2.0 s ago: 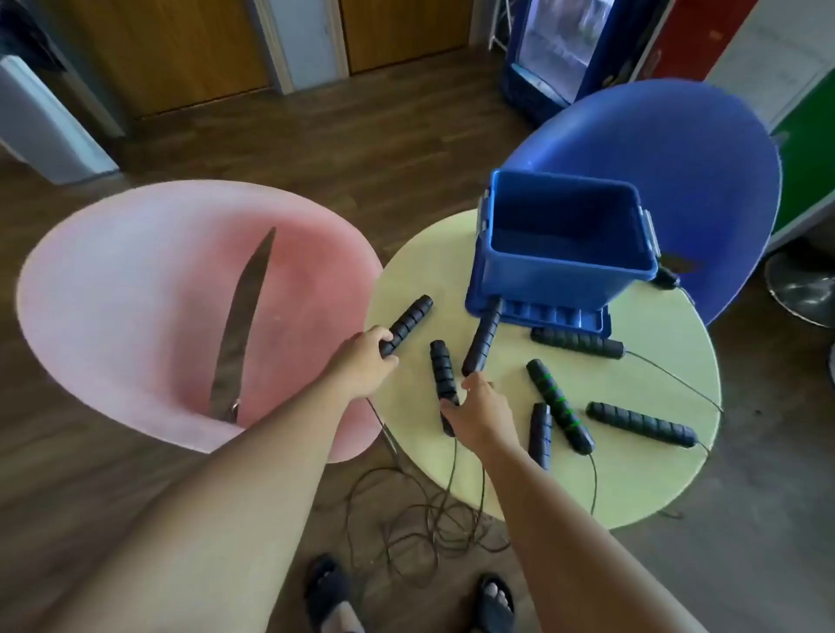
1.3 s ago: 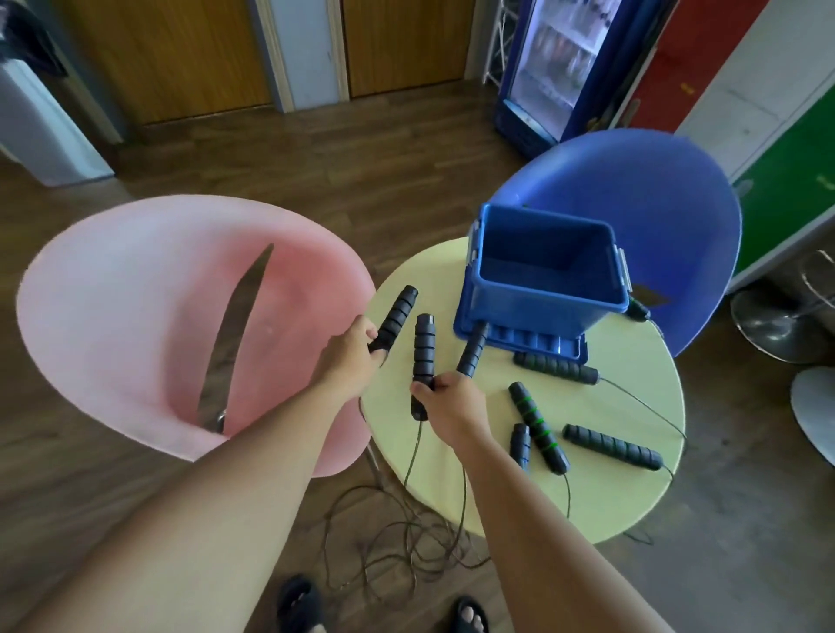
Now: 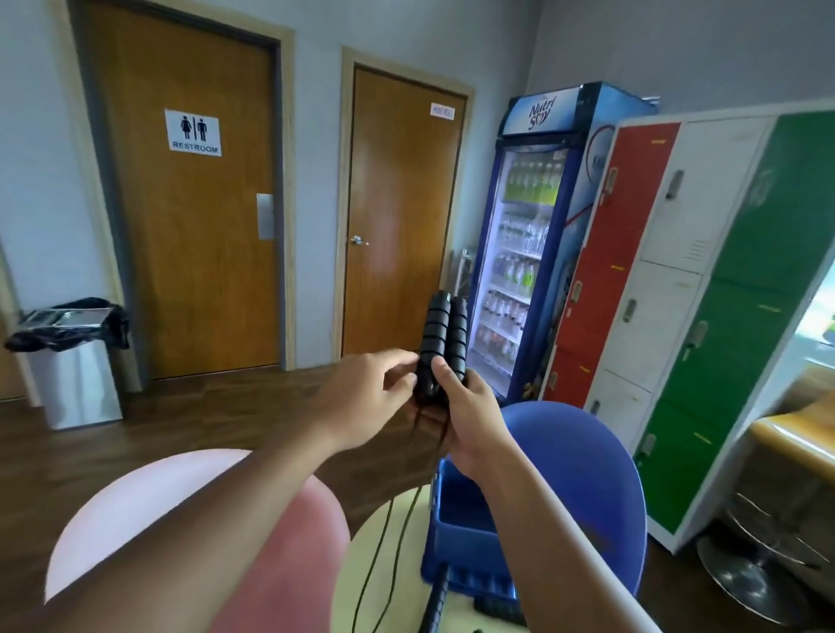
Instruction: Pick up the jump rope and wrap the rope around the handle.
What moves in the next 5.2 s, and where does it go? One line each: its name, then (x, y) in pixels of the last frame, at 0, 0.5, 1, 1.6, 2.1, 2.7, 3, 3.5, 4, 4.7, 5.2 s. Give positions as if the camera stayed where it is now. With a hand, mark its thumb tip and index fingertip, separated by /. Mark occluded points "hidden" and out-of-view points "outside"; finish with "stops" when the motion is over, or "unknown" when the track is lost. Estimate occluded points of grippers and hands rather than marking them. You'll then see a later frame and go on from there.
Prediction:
black jump rope: (444, 347) (449, 379) (444, 340) (442, 327) (419, 294) (479, 367) (493, 358) (503, 306) (486, 328) (507, 347) (438, 323)
left hand: (416, 372)/(421, 346) (433, 344)/(460, 331) (429, 351)/(426, 325) (456, 351)/(439, 356) (450, 281)/(452, 298) (486, 352)/(483, 355) (490, 369)/(497, 370) (517, 322)/(496, 310) (476, 351)/(473, 295) (478, 372)/(497, 350) (443, 340)/(415, 318)
right hand: (431, 361)/(423, 368) (447, 370)/(441, 380) (492, 364)/(485, 362) (495, 336)/(489, 329) (484, 376)/(481, 382) (519, 357)/(520, 359) (533, 323)/(526, 330) (536, 341)/(517, 336) (522, 377)/(521, 390) (520, 363)/(516, 365) (479, 377)/(474, 387)

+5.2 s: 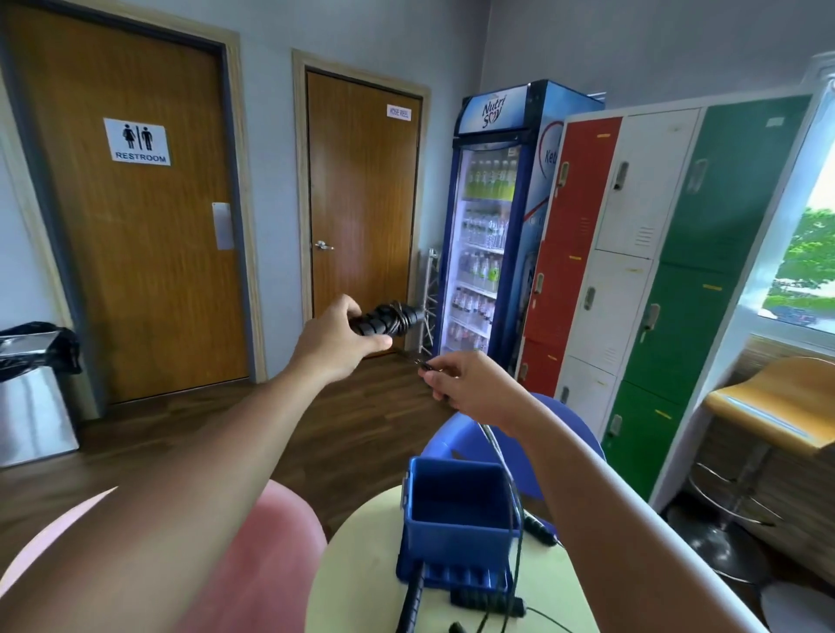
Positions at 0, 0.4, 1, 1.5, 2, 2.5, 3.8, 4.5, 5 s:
black jump rope: (384, 321) (421, 382) (421, 313) (405, 333) (434, 378) (413, 321) (415, 330) (395, 399) (432, 384)
left hand: (390, 338)/(362, 318) (402, 373)/(406, 367) (395, 293)/(405, 310) (404, 335)/(391, 320) (408, 340)/(415, 365) (392, 300)/(393, 317) (389, 315)/(395, 330) (393, 377)/(378, 379) (397, 342)/(403, 362)
right hand: (427, 372)/(423, 382) (441, 345)/(435, 350) (444, 345)/(431, 357) (434, 366)/(438, 380) (455, 338)/(447, 346) (432, 390)/(417, 397) (430, 387)/(415, 408) (417, 367)/(428, 383) (453, 359)/(451, 380)

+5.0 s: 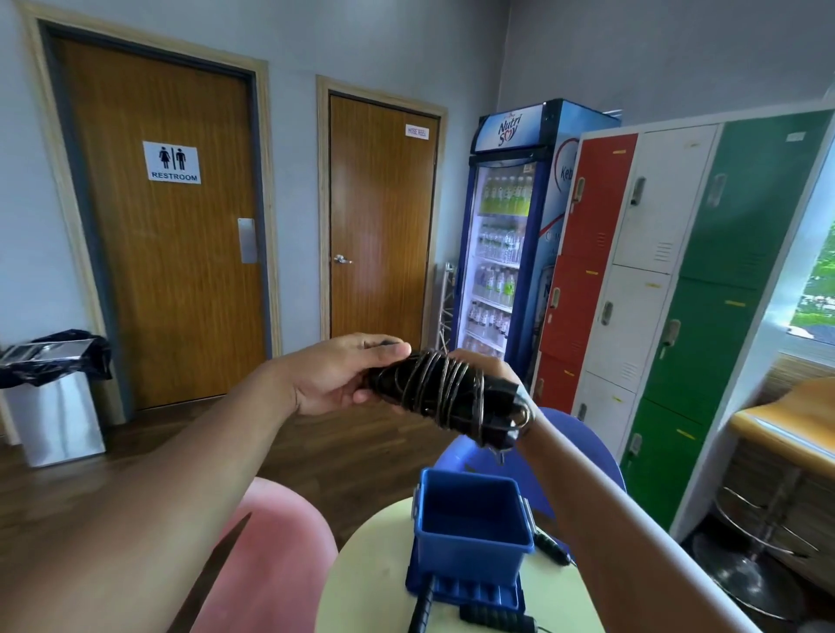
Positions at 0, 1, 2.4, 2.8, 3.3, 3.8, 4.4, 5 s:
black jump rope: (440, 392) (420, 409) (399, 420) (398, 429) (408, 435) (408, 438) (405, 443) (413, 434)
left hand: (406, 350)/(412, 369) (414, 376)/(397, 389) (430, 406)/(419, 381) (420, 406)/(417, 369) (429, 410)/(428, 368) (434, 412)/(429, 371) (405, 387)/(423, 386) (405, 381)/(422, 379)
right hand: (462, 368)/(459, 388) (436, 391)/(437, 402) (426, 340)/(426, 352) (438, 334)/(438, 348) (458, 352)/(444, 369) (458, 333)/(454, 344) (442, 348)/(440, 363) (453, 373)/(447, 380)

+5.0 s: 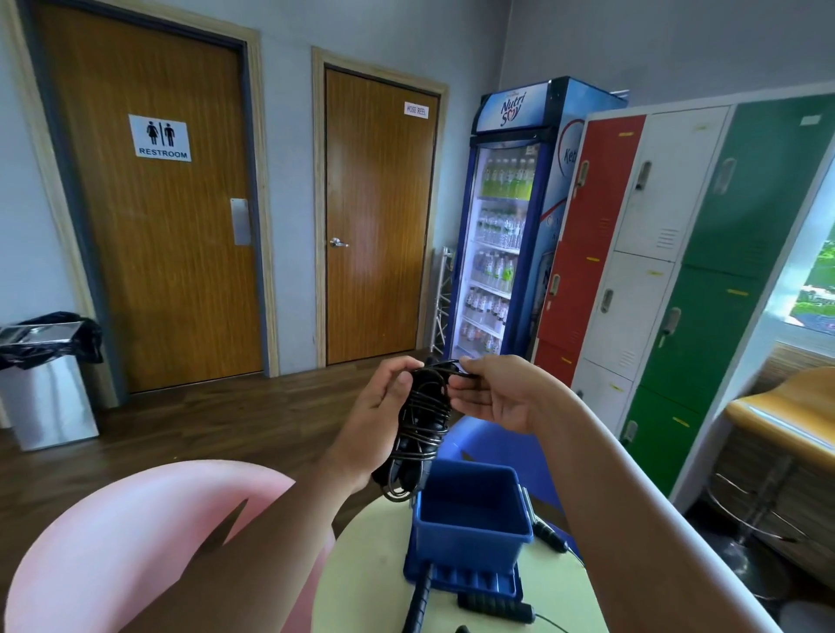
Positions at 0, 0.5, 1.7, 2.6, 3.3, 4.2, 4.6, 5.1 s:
black jump rope: (416, 428) (417, 434) (414, 414) (413, 432) (405, 441) (415, 415) (416, 420) (420, 404)
left hand: (408, 373)/(426, 370) (429, 398)/(428, 367) (405, 357)/(416, 362) (396, 361)/(420, 381) (410, 356)/(407, 398) (392, 383)/(411, 396) (410, 388)/(413, 397) (384, 343)/(398, 378)
right hand: (458, 364)/(452, 372) (458, 383)/(452, 396) (447, 390)/(434, 388) (432, 376)/(409, 395) (410, 375)/(401, 401) (473, 402)/(471, 426) (471, 402)/(464, 423) (476, 395)/(462, 408)

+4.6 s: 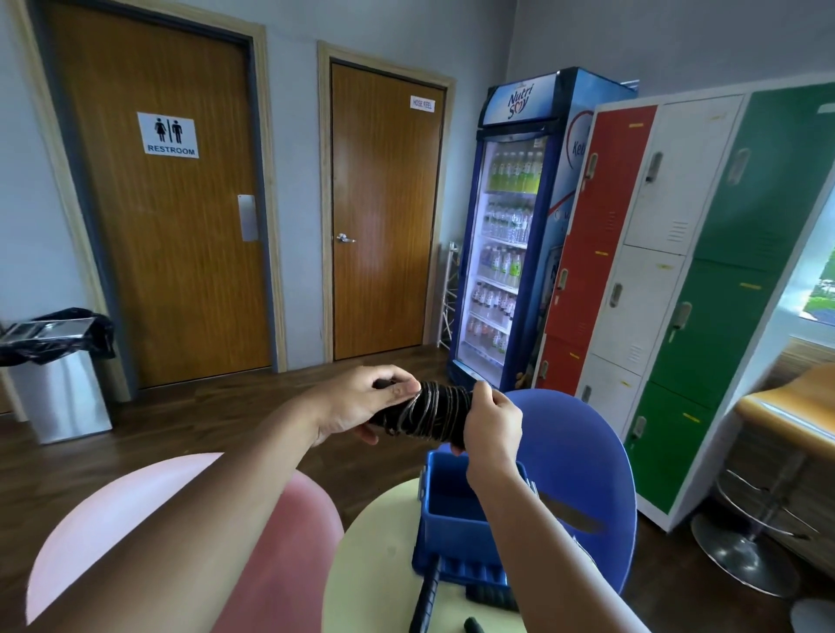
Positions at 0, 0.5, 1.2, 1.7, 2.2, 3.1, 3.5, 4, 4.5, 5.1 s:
black jump rope: (425, 411) (430, 396) (444, 403) (447, 405) (453, 377) (448, 391) (440, 395) (438, 408) (447, 416) (468, 392)
left hand: (419, 379)/(422, 389) (393, 335)/(407, 370) (395, 368)/(411, 369) (413, 391)/(408, 368) (427, 367)/(409, 374) (411, 346)/(429, 356) (399, 353)/(427, 358) (385, 368)/(405, 382) (393, 373)/(410, 394) (397, 384)/(419, 385)
right hand: (480, 394)/(474, 415) (486, 387)/(471, 400) (507, 387)/(500, 418) (489, 404)/(475, 414) (477, 390)/(467, 392) (501, 384)/(504, 404) (500, 372)/(490, 394) (470, 391)/(453, 396) (503, 406)/(510, 429) (528, 363)/(499, 375)

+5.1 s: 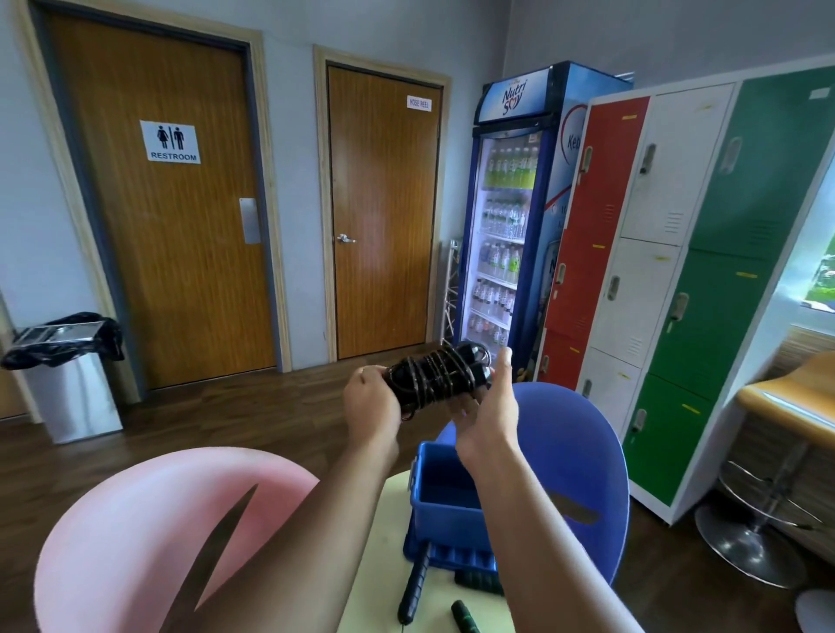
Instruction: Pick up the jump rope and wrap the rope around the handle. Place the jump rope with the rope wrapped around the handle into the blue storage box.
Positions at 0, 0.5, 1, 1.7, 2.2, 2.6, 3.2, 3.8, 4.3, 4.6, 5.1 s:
black jump rope: (434, 376) (522, 435) (554, 457) (503, 452) (490, 468) (491, 494) stops
left hand: (371, 371)/(392, 372) (524, 386)/(513, 403) (537, 419)/(538, 440) (491, 436)/(506, 452) (487, 458)/(492, 473) (494, 490)/(496, 500) (494, 494)/(480, 513) (477, 477)/(463, 490) (468, 493)/(473, 499) (442, 548)/(442, 543) (424, 600)/(411, 579)
right hand: (495, 349)/(471, 362) (562, 385)/(538, 397) (585, 399)/(550, 415) (539, 434)/(523, 445) (541, 492)/(535, 494) (523, 501)/(521, 504) (523, 505)/(522, 505) (526, 488)/(525, 497) (507, 515)/(505, 531) (495, 583)/(487, 595) outside

